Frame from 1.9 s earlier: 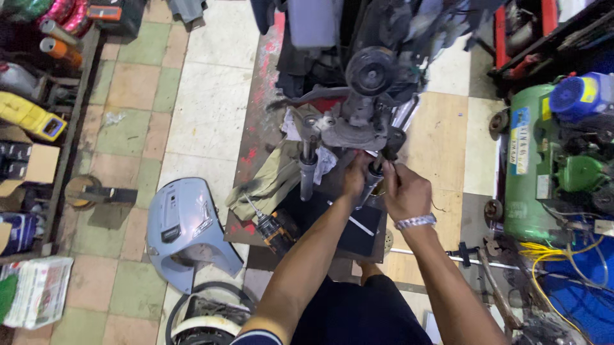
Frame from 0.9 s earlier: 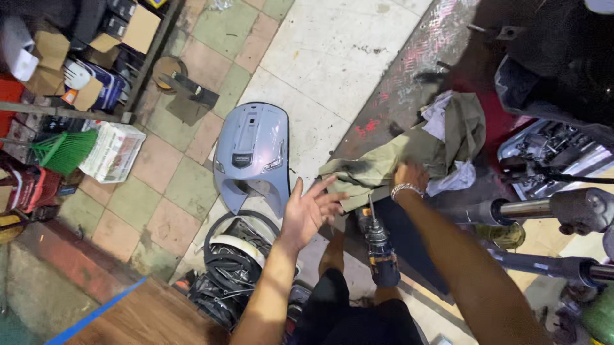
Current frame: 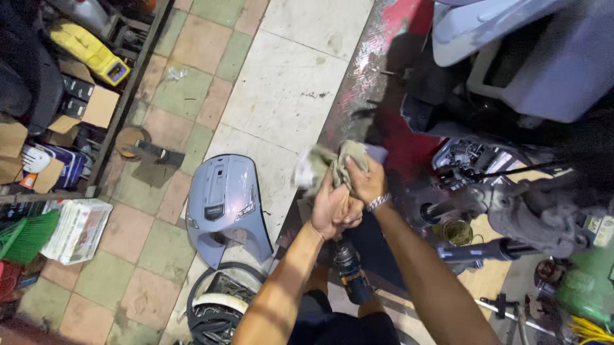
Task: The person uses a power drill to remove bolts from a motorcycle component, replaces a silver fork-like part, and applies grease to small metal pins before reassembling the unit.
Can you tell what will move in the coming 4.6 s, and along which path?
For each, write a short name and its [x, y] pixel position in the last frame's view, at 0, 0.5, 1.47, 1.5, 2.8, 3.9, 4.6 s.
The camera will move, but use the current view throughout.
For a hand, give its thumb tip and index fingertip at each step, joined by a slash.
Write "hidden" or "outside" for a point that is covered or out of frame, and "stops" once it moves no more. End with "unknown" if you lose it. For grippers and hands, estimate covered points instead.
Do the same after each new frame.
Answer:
olive-green cloth rag: [334, 165] [341, 180] [349, 177] [349, 175] [355, 180] [346, 179] [346, 179]
orange and black cordless impact drill: [351, 271] [351, 271] [351, 271] [351, 271] [351, 271] [338, 270] outside
left hand: [327, 169]/[364, 185] [355, 217]/[353, 199] [312, 181]/[337, 153] [307, 179]/[335, 151] [357, 185]/[353, 170] [318, 245]/[322, 247] [463, 262]/[454, 233]
right hand: [347, 159]/[347, 155] [353, 154]/[354, 155] [367, 141]/[367, 138] [370, 141]/[369, 139] [367, 175]/[367, 171] [333, 283]/[343, 250] outside/[513, 344]

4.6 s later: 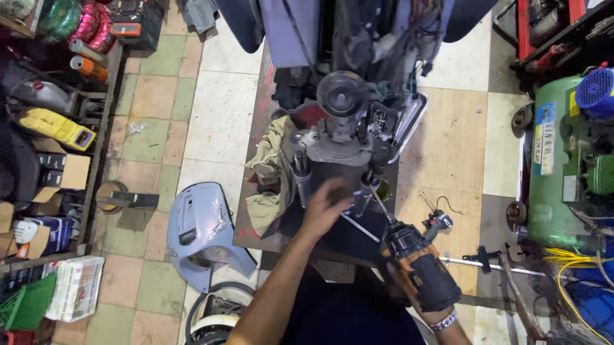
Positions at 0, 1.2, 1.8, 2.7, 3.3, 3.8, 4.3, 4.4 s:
orange and black cordless impact drill: [418, 265] [425, 257] [417, 256] [418, 251] stops
left hand: [350, 201]/[342, 182] [397, 171]/[385, 166] [396, 168]/[386, 167] [395, 168]/[387, 165] [394, 168]/[387, 165] [394, 166]/[386, 167] [396, 166]/[387, 170] [397, 165]/[387, 164]
right hand: [393, 273]/[399, 253] [416, 263]/[427, 251] [413, 259]/[422, 245] [408, 254]/[423, 236] [407, 256]/[410, 242] [415, 250]/[428, 223] stops

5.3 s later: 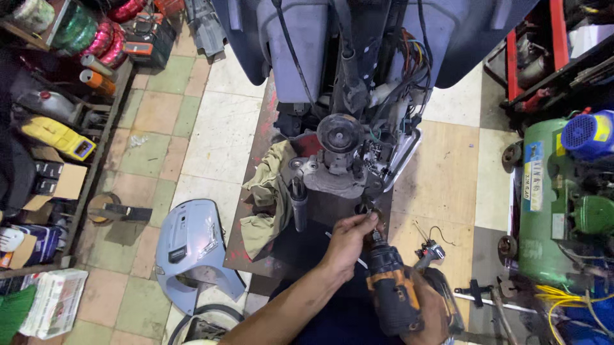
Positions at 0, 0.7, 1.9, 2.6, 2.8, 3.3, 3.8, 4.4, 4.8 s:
orange and black cordless impact drill: [390, 286] [409, 297] [408, 294] [405, 286] [406, 285] [400, 283] [395, 284] [398, 280] [408, 283]
left hand: [373, 215]/[380, 228] [382, 223]/[391, 238] [379, 214]/[368, 200] [384, 200]/[374, 198] [384, 200]/[372, 196] [383, 198]/[375, 206] [383, 199]/[375, 210] [384, 197]/[378, 206] [382, 200]/[374, 200]
right hand: [390, 298]/[405, 265] [396, 303]/[407, 276] [392, 299]/[393, 288] [392, 292]/[392, 283] [389, 290]/[390, 280] [389, 288]/[394, 281] [394, 285]/[407, 273] [396, 284]/[409, 271] [406, 280]/[415, 259]

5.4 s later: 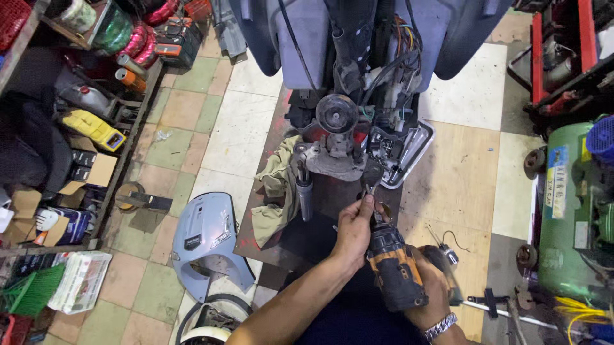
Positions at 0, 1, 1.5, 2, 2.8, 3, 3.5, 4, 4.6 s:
orange and black cordless impact drill: [394, 266] [436, 276] [532, 344] [437, 236] [430, 237] [431, 232] stops
left hand: [370, 194]/[381, 211] [438, 254]/[442, 258] [551, 319]/[526, 310] [440, 246]/[432, 245] [416, 274]/[416, 280] [412, 276]/[413, 295] [365, 287]/[392, 287] [315, 300]/[331, 297] [236, 277]/[262, 264]
right hand: [383, 281]/[402, 252] [475, 266]/[508, 255] outside/[494, 330] [426, 249]/[430, 238] [424, 245]/[432, 237] [414, 255]/[416, 249] [385, 293]/[373, 277] [354, 294]/[353, 285] [310, 274]/[316, 264]

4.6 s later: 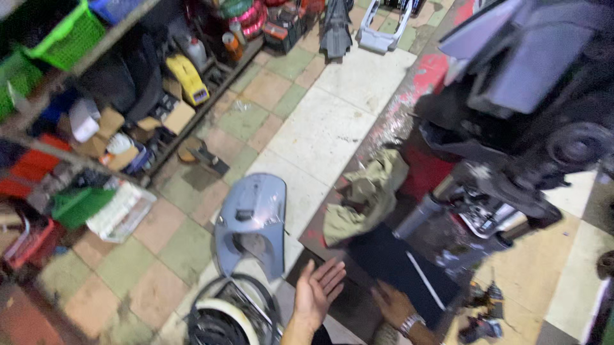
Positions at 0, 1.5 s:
olive-green cloth rag: [366, 195] [383, 167]
left hand: [310, 264]/[334, 261] [355, 185]/[356, 199]
right hand: [370, 291]/[375, 283] [375, 195]/[376, 201]

